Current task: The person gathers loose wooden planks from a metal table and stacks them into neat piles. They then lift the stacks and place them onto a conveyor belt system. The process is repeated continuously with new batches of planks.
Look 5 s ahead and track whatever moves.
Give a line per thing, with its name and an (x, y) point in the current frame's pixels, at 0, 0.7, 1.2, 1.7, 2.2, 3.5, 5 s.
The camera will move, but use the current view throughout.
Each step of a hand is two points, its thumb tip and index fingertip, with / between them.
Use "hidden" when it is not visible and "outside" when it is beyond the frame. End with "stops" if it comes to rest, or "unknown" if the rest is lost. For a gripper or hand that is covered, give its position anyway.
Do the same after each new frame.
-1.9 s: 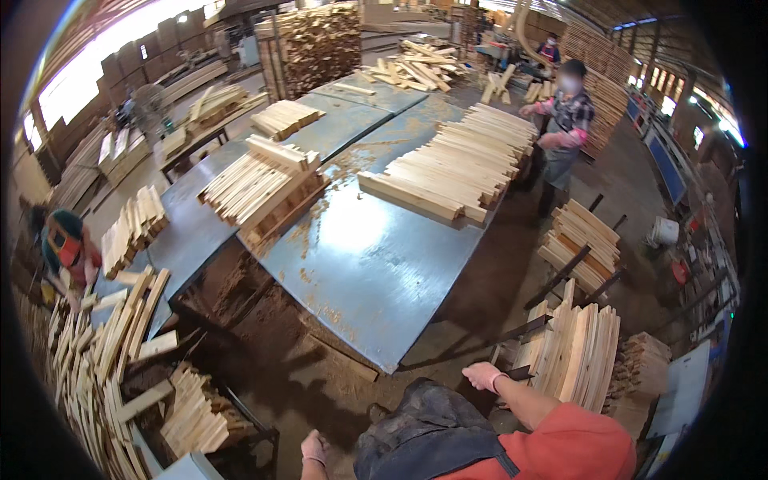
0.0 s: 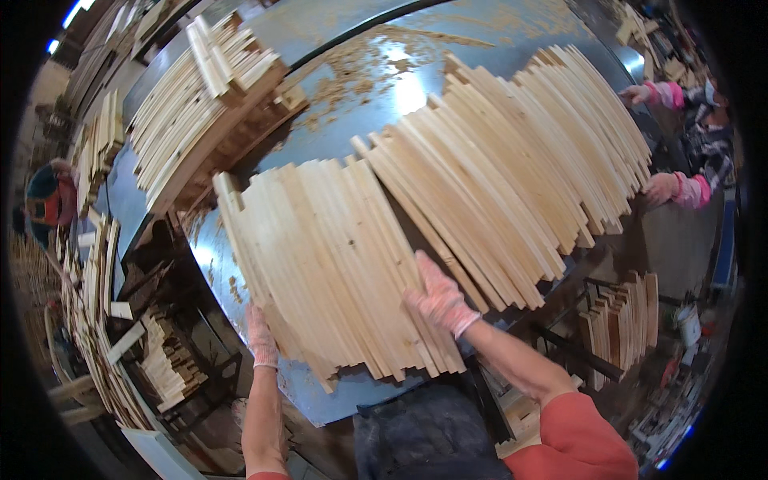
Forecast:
wide bundle of wooden planks: (336, 270) (315, 347) (265, 411) outside outside outside outside
left hand: (257, 307)/(253, 300) (275, 368)/(276, 348) (269, 436)/(267, 420) outside outside outside outside
right hand: (407, 294)/(423, 256) (383, 331)/(388, 310) (317, 375)/(310, 361) outside/(197, 475) outside outside outside

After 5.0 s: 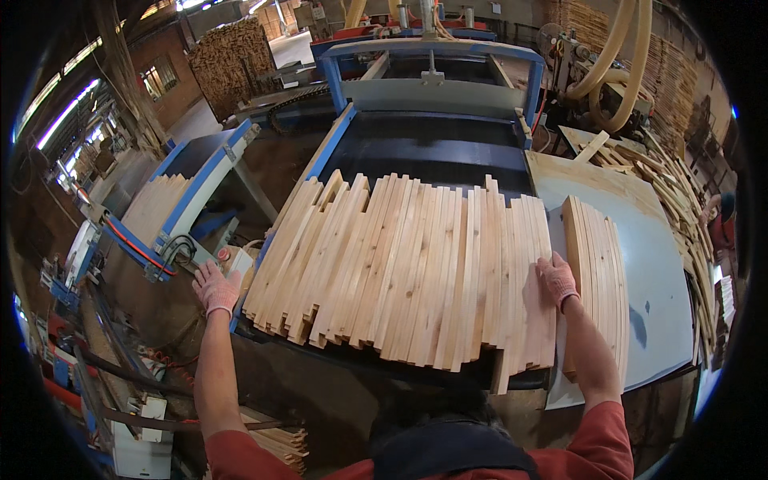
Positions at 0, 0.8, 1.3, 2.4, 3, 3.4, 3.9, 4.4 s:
wide bundle of wooden planks: (514, 276) (497, 185) (497, 185) hidden hidden hidden hidden hidden
pale wooden plank: (696, 344) (696, 344) (696, 344) (696, 344) (696, 344) (696, 344) (697, 344) (712, 341)
left hand: (240, 273)/(209, 258) (355, 393)/(366, 389) (415, 393)/(416, 394) (556, 403)/(544, 403) (634, 398)/(625, 400) (672, 381)/(666, 383) (684, 360)/(680, 363) (701, 354)/(698, 356)
right hand: (542, 259)/(549, 255) (529, 260)/(544, 255) (479, 421)/(484, 403) outside outside (624, 472)/(624, 474) (687, 410)/(682, 415) (702, 362)/(700, 368)

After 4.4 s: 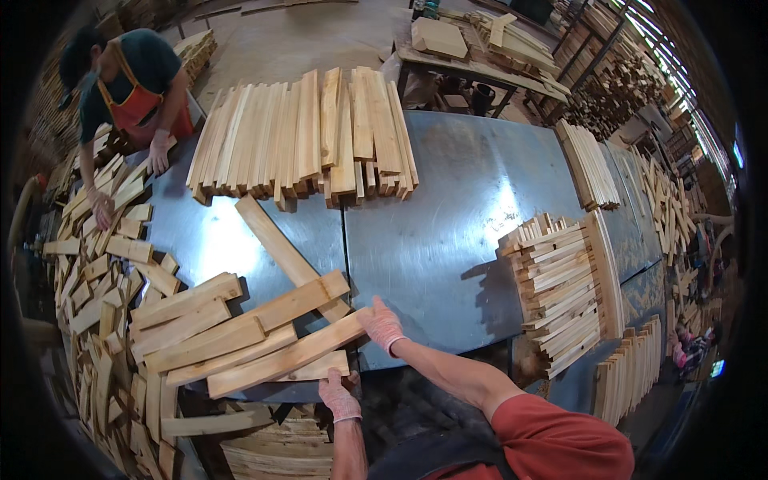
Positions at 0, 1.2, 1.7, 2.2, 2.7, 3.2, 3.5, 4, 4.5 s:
long wooden plank: (292, 353) (243, 336) stops
handful of wooden planks: (314, 126) (320, 118) (331, 121) (330, 123) (331, 135) (335, 156) (338, 157) (368, 192) (475, 273)
broad wooden plank: (378, 122) (363, 121) (359, 124) (360, 119) (359, 145) (366, 168) (379, 172) (401, 216) (516, 289)
left hand: (332, 368)/(334, 365) (329, 161)/(296, 146) (351, 178)/(320, 145) (345, 178)/(313, 143) (339, 182)/(317, 157) (352, 195)/(338, 190) (355, 179)/(313, 162) (364, 203)/(360, 192) (470, 294)/(469, 277)
right hand: (354, 320)/(366, 303) (363, 155)/(384, 133) (358, 146)/(375, 141) (365, 139)/(372, 148) (359, 170)/(366, 180) (382, 196)/(373, 190) (390, 199)/(378, 198) (408, 257)/(411, 258) (506, 344)/(500, 340)

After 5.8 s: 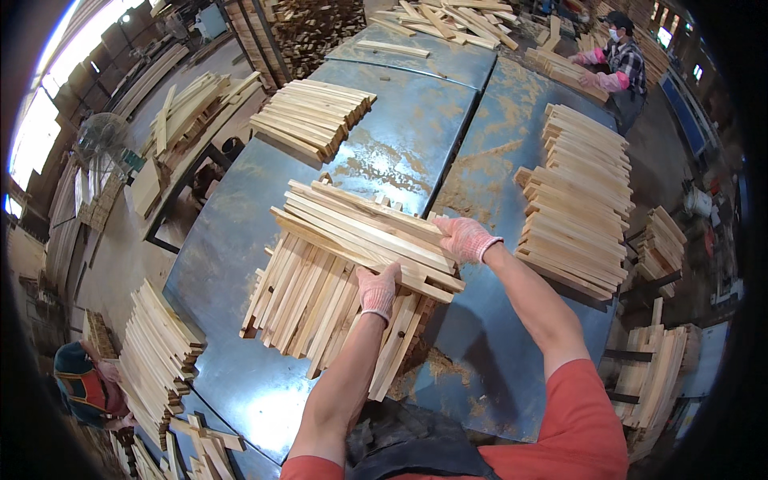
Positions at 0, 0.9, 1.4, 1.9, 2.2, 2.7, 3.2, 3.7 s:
narrow wooden plank: (360, 256) outside outside outside outside outside hidden hidden
left hand: (395, 262)/(376, 264) (297, 467)/(305, 464) outside outside outside outside outside unknown
right hand: (443, 239)/(437, 222) (326, 467)/(303, 461) (330, 469)/(319, 453) (339, 462)/(332, 445) (338, 461)/(335, 443) (346, 459)/(343, 442) (327, 463)/(322, 449) (318, 478)/(315, 470)

